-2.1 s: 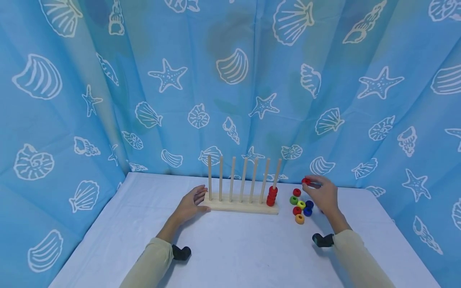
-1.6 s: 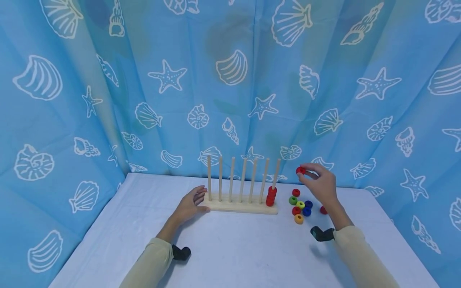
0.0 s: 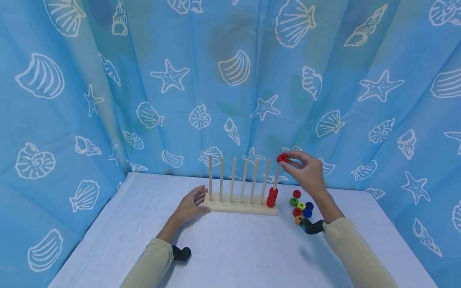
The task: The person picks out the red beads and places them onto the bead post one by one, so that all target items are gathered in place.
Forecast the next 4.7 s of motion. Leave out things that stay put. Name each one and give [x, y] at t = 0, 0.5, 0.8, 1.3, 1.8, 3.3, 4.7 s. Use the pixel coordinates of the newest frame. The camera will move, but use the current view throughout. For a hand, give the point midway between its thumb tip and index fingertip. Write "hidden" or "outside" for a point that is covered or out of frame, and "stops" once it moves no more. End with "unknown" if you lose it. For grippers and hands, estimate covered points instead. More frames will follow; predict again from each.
red wooden bead: [282, 159] [281, 162] [278, 169] [276, 180] [275, 185] stops
right hand: [284, 158] [281, 161] [280, 167] [278, 177] [277, 182] [276, 184] [319, 200]

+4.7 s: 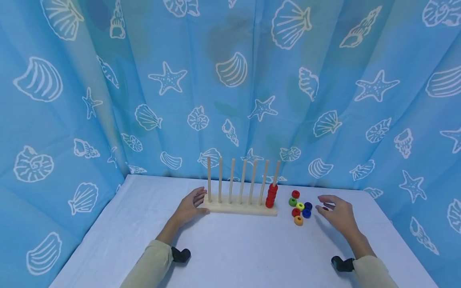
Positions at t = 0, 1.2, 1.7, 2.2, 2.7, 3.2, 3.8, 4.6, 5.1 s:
red wooden bead: [325, 210] [324, 210] [324, 209] [319, 200] [310, 186] [302, 174] [289, 165] [280, 159] [279, 160]
right hand: [317, 200] [323, 208] [323, 206] [319, 198] [310, 186] [301, 173] [290, 165] [281, 159] [281, 160]

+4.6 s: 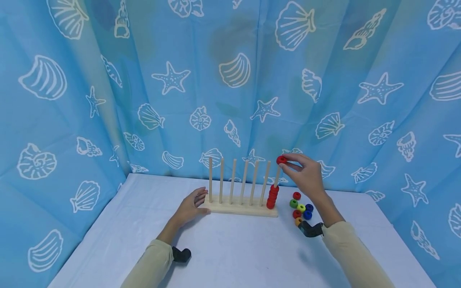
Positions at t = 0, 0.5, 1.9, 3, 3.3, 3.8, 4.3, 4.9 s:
red wooden bead: [282, 160] [281, 162] [276, 182] stops
right hand: [283, 160] [283, 161] [277, 180] [278, 182] [278, 182] [292, 181] [298, 187] [298, 192]

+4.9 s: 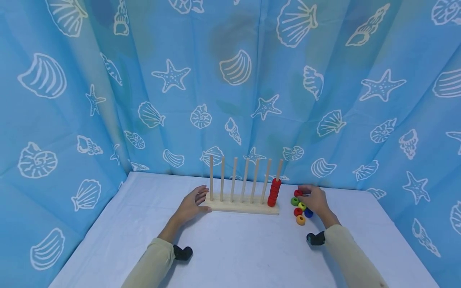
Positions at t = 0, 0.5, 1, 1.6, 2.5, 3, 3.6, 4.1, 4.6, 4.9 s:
red wooden bead: [298, 193] [299, 192] [301, 184] [296, 165] [283, 158] [281, 160] [279, 169] [277, 175] stops
right hand: [299, 190] [299, 189] [300, 183] [296, 164] [285, 157] [284, 159] [281, 167] [280, 172] stops

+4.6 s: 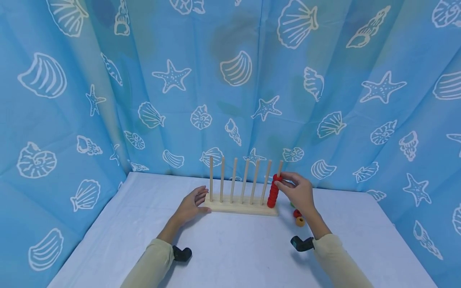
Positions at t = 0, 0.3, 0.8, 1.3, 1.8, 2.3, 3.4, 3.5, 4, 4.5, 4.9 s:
red wooden bead: [297, 214] [297, 214] [297, 214] [297, 214] [297, 214] [297, 213] [297, 203] [295, 207] [300, 218] stops
right hand: [279, 176] [279, 176] [280, 176] [284, 179] [293, 197] [297, 208] [295, 202] [296, 200] [295, 208] [299, 217] [299, 217]

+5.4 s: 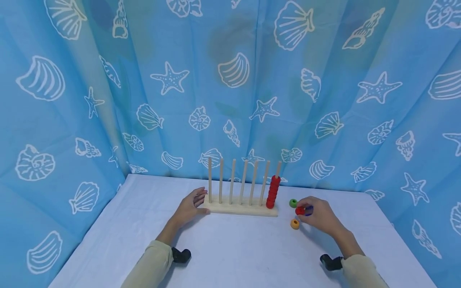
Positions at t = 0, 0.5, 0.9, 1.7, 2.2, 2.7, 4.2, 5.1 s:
red wooden bead: [300, 211] [297, 208] [295, 201] [293, 184] [289, 172] [284, 164] [278, 170] [277, 175]
right hand: [298, 209] [295, 206] [295, 200] [294, 182] [290, 170] [286, 163] [280, 167] [279, 172]

